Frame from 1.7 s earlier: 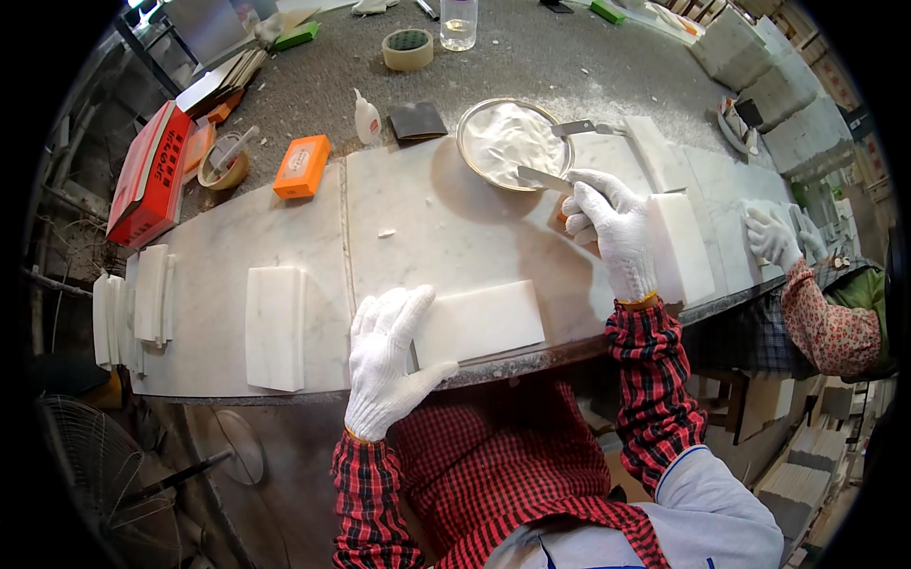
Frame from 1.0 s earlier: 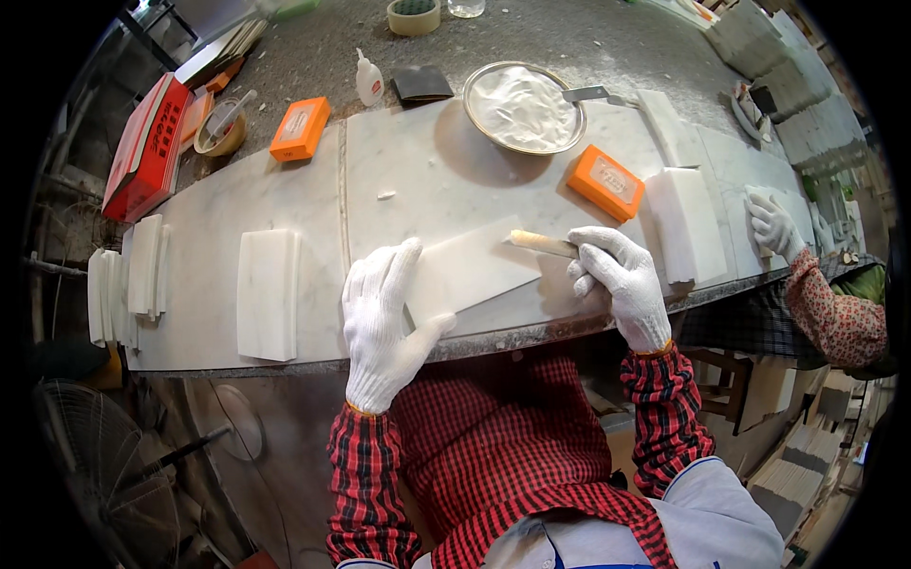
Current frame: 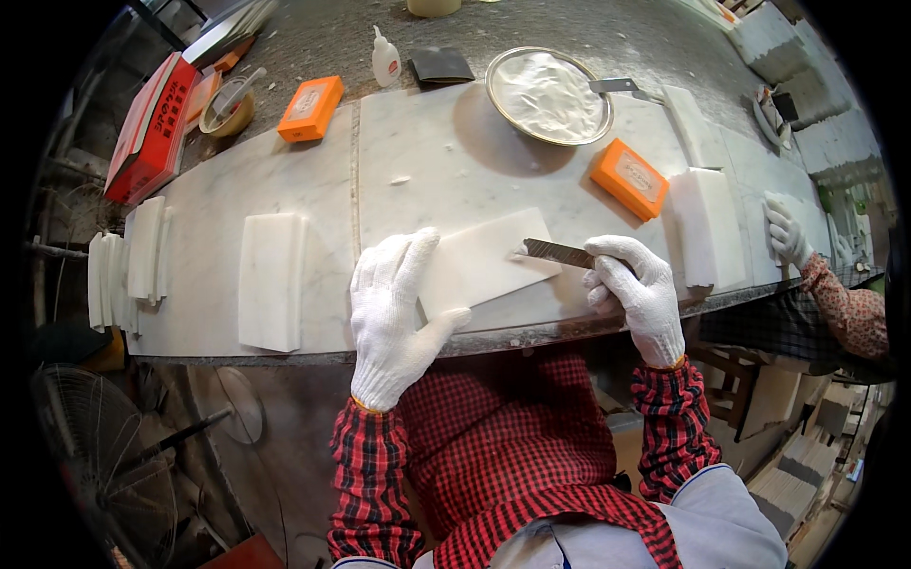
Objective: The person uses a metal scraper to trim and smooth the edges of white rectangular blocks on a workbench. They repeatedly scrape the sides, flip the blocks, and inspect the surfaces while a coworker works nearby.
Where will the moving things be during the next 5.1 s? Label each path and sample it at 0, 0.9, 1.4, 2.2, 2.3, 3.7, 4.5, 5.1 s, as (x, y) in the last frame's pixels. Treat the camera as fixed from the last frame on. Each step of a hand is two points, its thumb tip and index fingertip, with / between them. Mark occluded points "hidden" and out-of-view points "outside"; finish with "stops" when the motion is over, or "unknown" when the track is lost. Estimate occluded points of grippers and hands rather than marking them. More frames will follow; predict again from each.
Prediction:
metal scraper blade: (564, 255) (498, 247) (512, 249) (492, 256) (492, 255) (562, 274) (556, 268) (582, 217)
left hand: (452, 314)/(429, 234) (449, 307)/(404, 222) (411, 274)/(407, 232) (417, 273)/(411, 235) (417, 274)/(410, 236) (407, 273)/(410, 238) (407, 271)/(407, 237) (381, 110)/(337, 82)
right hand: (600, 258)/(586, 247) (541, 263)/(528, 244) (551, 273)/(544, 250) (537, 272)/(513, 250) (538, 273)/(513, 250) (597, 295)/(584, 272) (598, 290)/(578, 265) (612, 250)/(607, 223)

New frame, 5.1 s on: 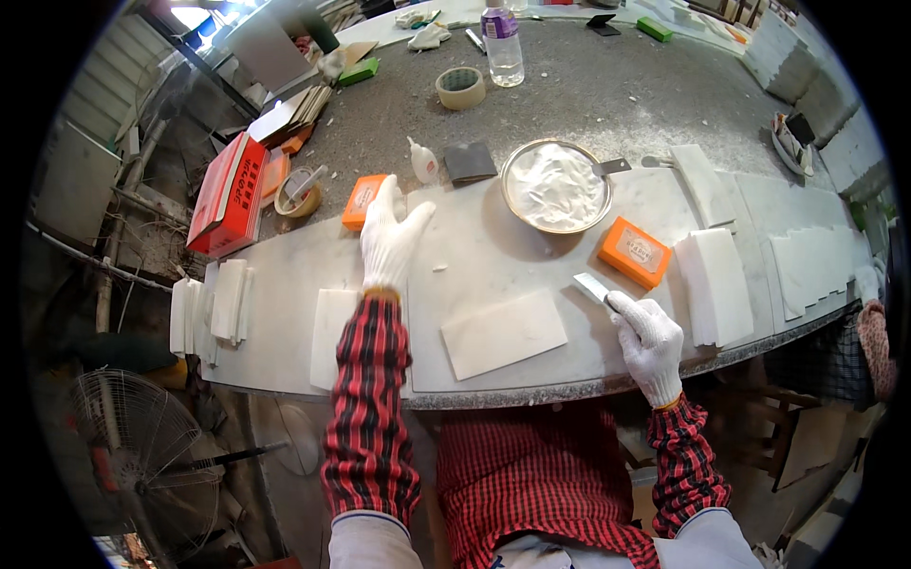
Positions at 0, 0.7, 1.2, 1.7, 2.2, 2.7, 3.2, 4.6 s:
small white glue bottle: (423, 162) (417, 337) (464, 373) (466, 366) (463, 365) (462, 367) (512, 379) (409, 207)
left hand: (428, 205)/(392, 177) (420, 338)/(422, 327) (461, 375)/(461, 373) (458, 367)/(460, 367) (456, 366)/(458, 369) (456, 369)/(459, 370) (507, 384)/(501, 380) (422, 222)/(416, 205)

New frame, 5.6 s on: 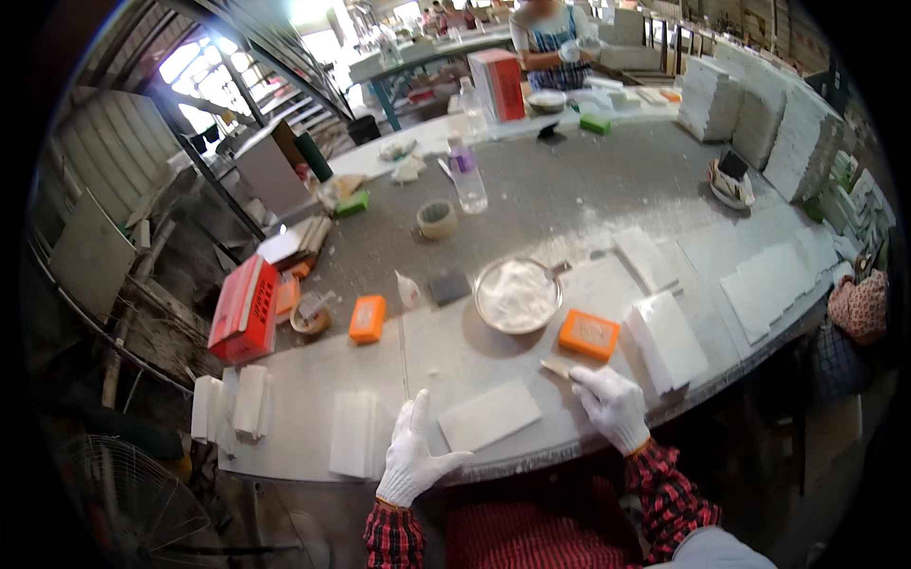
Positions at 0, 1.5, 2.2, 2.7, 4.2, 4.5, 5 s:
metal scraper blade: (558, 370) (540, 314) (545, 280) (549, 296) (590, 391) (536, 404) (513, 409)
white rectangular marble tile: (490, 415) (487, 401) (483, 278) (480, 283) (491, 431) stops
left hand: (464, 450)/(417, 388) (475, 442)/(441, 384) (479, 310)/(473, 245) (469, 317)/(461, 257) (474, 473)/(444, 427) (470, 463)/(450, 416) (479, 465)/(453, 417)
right hand: (577, 387)/(576, 371) (556, 328)/(555, 314) (566, 304)/(552, 277) (562, 308)/(558, 296) (599, 405)/(600, 387) (555, 417)/(551, 398) (530, 429)/(523, 402)

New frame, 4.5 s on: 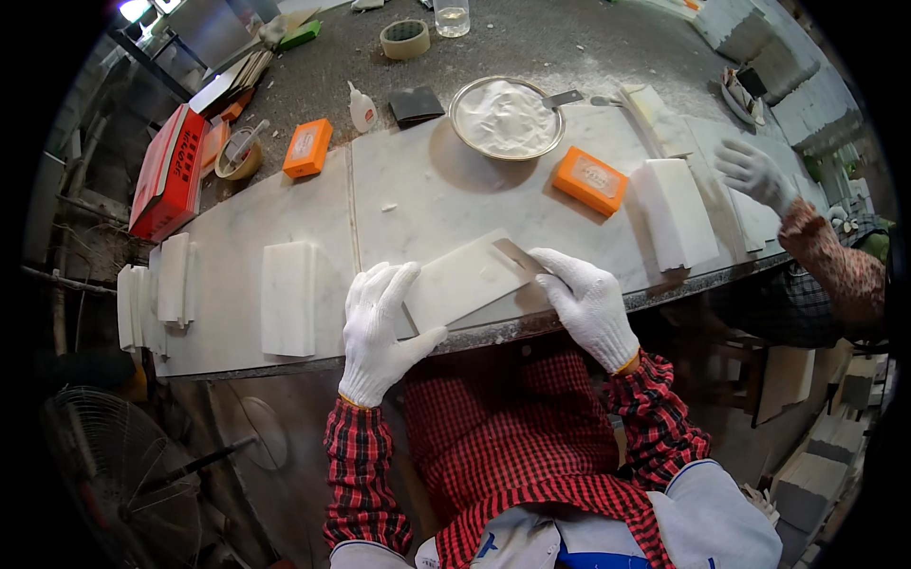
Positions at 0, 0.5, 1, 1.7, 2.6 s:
metal scraper blade: (521, 257) (490, 261) (474, 268) (546, 287) (510, 299)
white rectangular marble tile: (463, 280) (457, 282) (460, 282) (477, 274) (482, 281)
left hand: (432, 331)/(410, 267) (444, 334)/(413, 268) (443, 333)/(413, 268) (514, 335)/(504, 269) (502, 346)/(498, 315)
right hand: (545, 276)/(540, 251) (511, 289)/(504, 253) (501, 292)/(495, 255) (556, 325)/(554, 288) (529, 351)/(532, 307)

